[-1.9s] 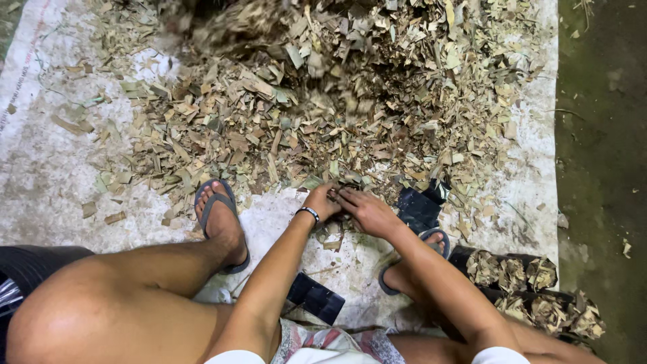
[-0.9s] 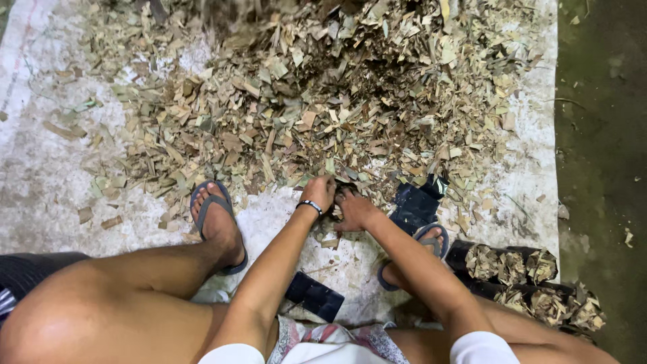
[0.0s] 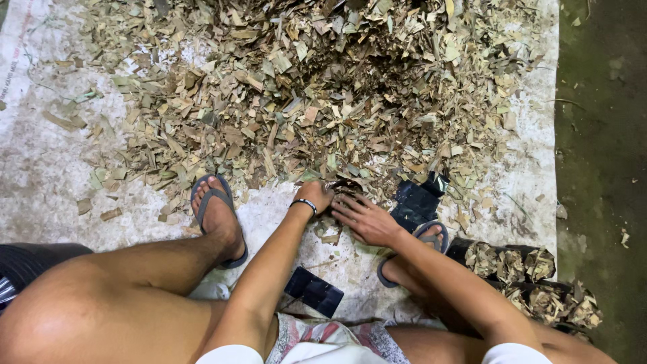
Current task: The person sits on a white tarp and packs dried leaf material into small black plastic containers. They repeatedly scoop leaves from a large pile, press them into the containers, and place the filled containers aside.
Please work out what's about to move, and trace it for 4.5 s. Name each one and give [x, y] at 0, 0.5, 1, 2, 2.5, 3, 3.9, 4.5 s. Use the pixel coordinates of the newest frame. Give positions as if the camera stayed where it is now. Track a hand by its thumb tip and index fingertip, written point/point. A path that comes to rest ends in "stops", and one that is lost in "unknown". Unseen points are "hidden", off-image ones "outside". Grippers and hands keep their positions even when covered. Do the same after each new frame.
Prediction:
left hand: [331, 192]/[323, 191] [330, 197]/[325, 195] [332, 193]/[326, 190] [330, 196]/[329, 196] [338, 192]/[331, 183] [329, 194]/[326, 192] [338, 199]/[330, 190] [348, 201]/[342, 185]
right hand: [350, 230]/[334, 210] [348, 220]/[331, 201] [346, 207]/[337, 196] [352, 224]/[331, 202] [345, 220]/[347, 187] [351, 225]/[335, 200] [360, 205]/[356, 194] [363, 200]/[370, 190]

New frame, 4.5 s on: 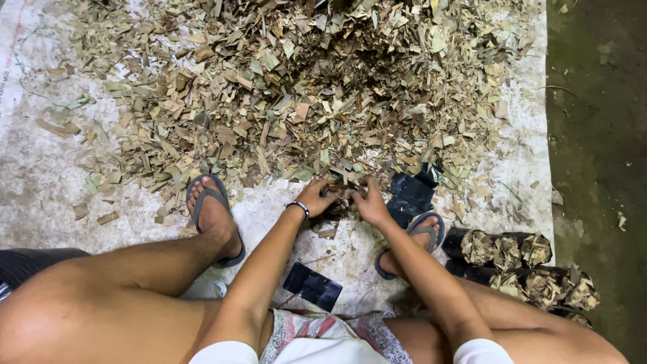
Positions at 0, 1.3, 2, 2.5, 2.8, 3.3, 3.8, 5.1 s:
left hand: [338, 196]/[332, 180] [330, 203]/[315, 191] [323, 204]/[321, 185] [329, 210]/[319, 198] [324, 209]/[317, 196] [339, 218]/[316, 201] [326, 208]/[322, 190] [316, 202]/[315, 192]
right hand: [353, 194]/[359, 184] [338, 200]/[344, 184] [341, 207]/[345, 185] [335, 213]/[341, 195] [342, 216]/[343, 193] [346, 211]/[347, 194] [339, 212]/[347, 195] [332, 210]/[339, 188]

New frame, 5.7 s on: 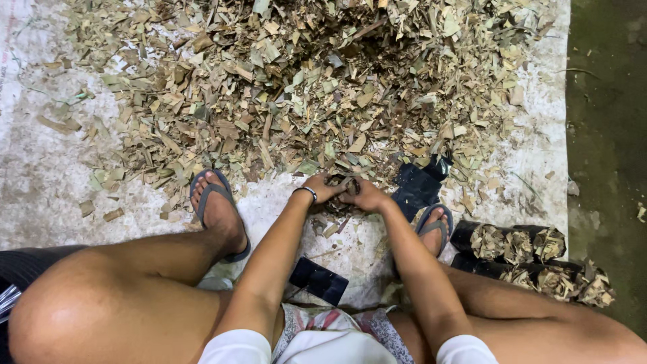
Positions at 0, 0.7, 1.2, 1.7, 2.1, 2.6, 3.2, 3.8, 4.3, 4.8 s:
left hand: [343, 192]/[329, 178] [336, 194]/[324, 182] [333, 190]/[326, 181] [334, 189]/[326, 180] [334, 188]/[326, 181] [334, 188]/[326, 179] [333, 193]/[327, 172] [341, 199]/[321, 186] [335, 191]/[330, 177] [338, 201]/[324, 191]
right hand: [343, 201]/[350, 181] [347, 192]/[352, 172] [342, 193]/[346, 188] [342, 194]/[342, 186] [344, 191]/[346, 176] [351, 207]/[347, 204] [344, 197]/[353, 178] [353, 193]/[357, 174] [348, 193]/[353, 181] [345, 195]/[354, 179]

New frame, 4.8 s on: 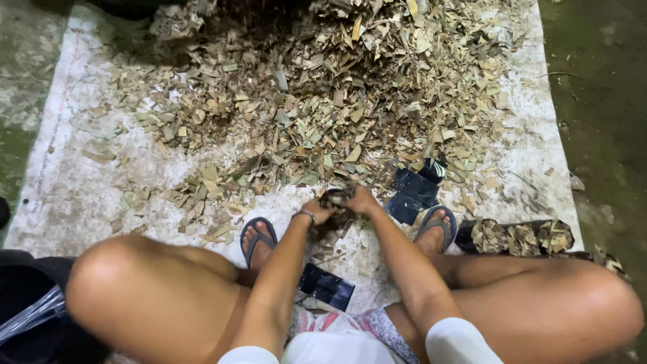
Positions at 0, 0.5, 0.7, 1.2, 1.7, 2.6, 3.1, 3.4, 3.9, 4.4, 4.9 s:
small black plastic bag with leaves: [337, 201] [341, 213] [342, 210] [338, 208] [336, 204] [332, 209] [325, 205] [316, 210] [320, 209] [321, 209] [314, 206]
left hand: [334, 210]/[321, 203] [334, 206]/[328, 199] [334, 206]/[327, 199] [337, 214]/[322, 208] [329, 203]/[325, 177] [339, 206]/[325, 201] [334, 209]/[314, 211] [320, 211]/[301, 220] [325, 205]/[304, 198] [329, 208]/[313, 209] [310, 180]/[302, 181]
right hand: [339, 203]/[347, 188] [342, 219]/[348, 202] [343, 216]/[355, 204] [343, 210]/[347, 191] [339, 207]/[343, 195] [352, 179]/[353, 182] [309, 185]/[278, 174] [308, 158]/[282, 146] [330, 118]/[338, 107] [318, 159]/[337, 118] [329, 159]/[335, 142]

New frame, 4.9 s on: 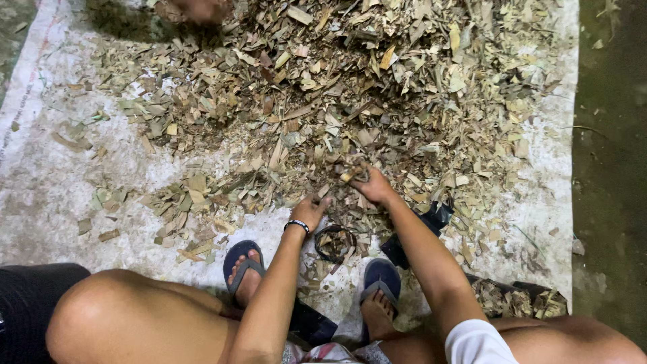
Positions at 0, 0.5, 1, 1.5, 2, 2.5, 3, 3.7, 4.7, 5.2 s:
left hand: [329, 204]/[319, 202] [320, 207]/[317, 206] [309, 217]/[309, 216] [320, 213]/[311, 204] [321, 219]/[319, 219] [320, 217]/[318, 218] [317, 217]/[317, 216] [316, 216]/[316, 218] [314, 214]/[312, 212] [315, 219]/[314, 215]
right hand: [351, 185]/[358, 166] [345, 172]/[341, 158] [304, 162]/[301, 152] [250, 213]/[241, 205] [373, 188]/[363, 172] [348, 168]/[347, 158] [318, 178]/[317, 174] [331, 199]/[347, 154] [347, 174]/[369, 144] [328, 203]/[326, 168]

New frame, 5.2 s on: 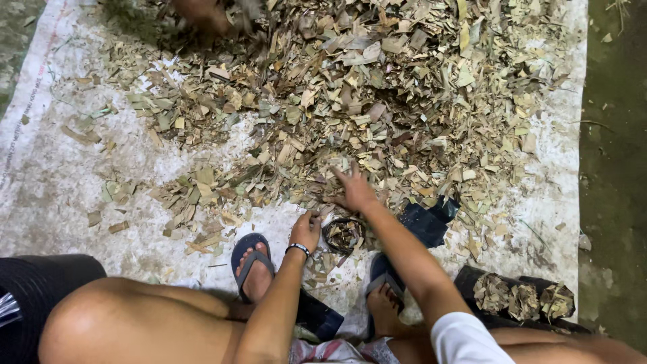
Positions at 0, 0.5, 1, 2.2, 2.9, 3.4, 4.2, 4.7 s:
handful of dried leaves: hidden hidden hidden [360, 182] [355, 217] [345, 226] [343, 220] [341, 226]
left hand: [318, 218]/[317, 214] [317, 216]/[315, 214] [317, 218]/[316, 215] [331, 219]/[326, 210] [339, 231]/[336, 226] [335, 237]/[333, 220] [330, 225]/[336, 218] [326, 228]/[331, 223]
right hand: [332, 203]/[330, 166] [352, 174]/[352, 167] [348, 187]/[348, 184] [377, 179]/[371, 160] [362, 212]/[362, 200] [350, 242]/[344, 218] [350, 238]/[351, 235] [353, 243]/[347, 223]

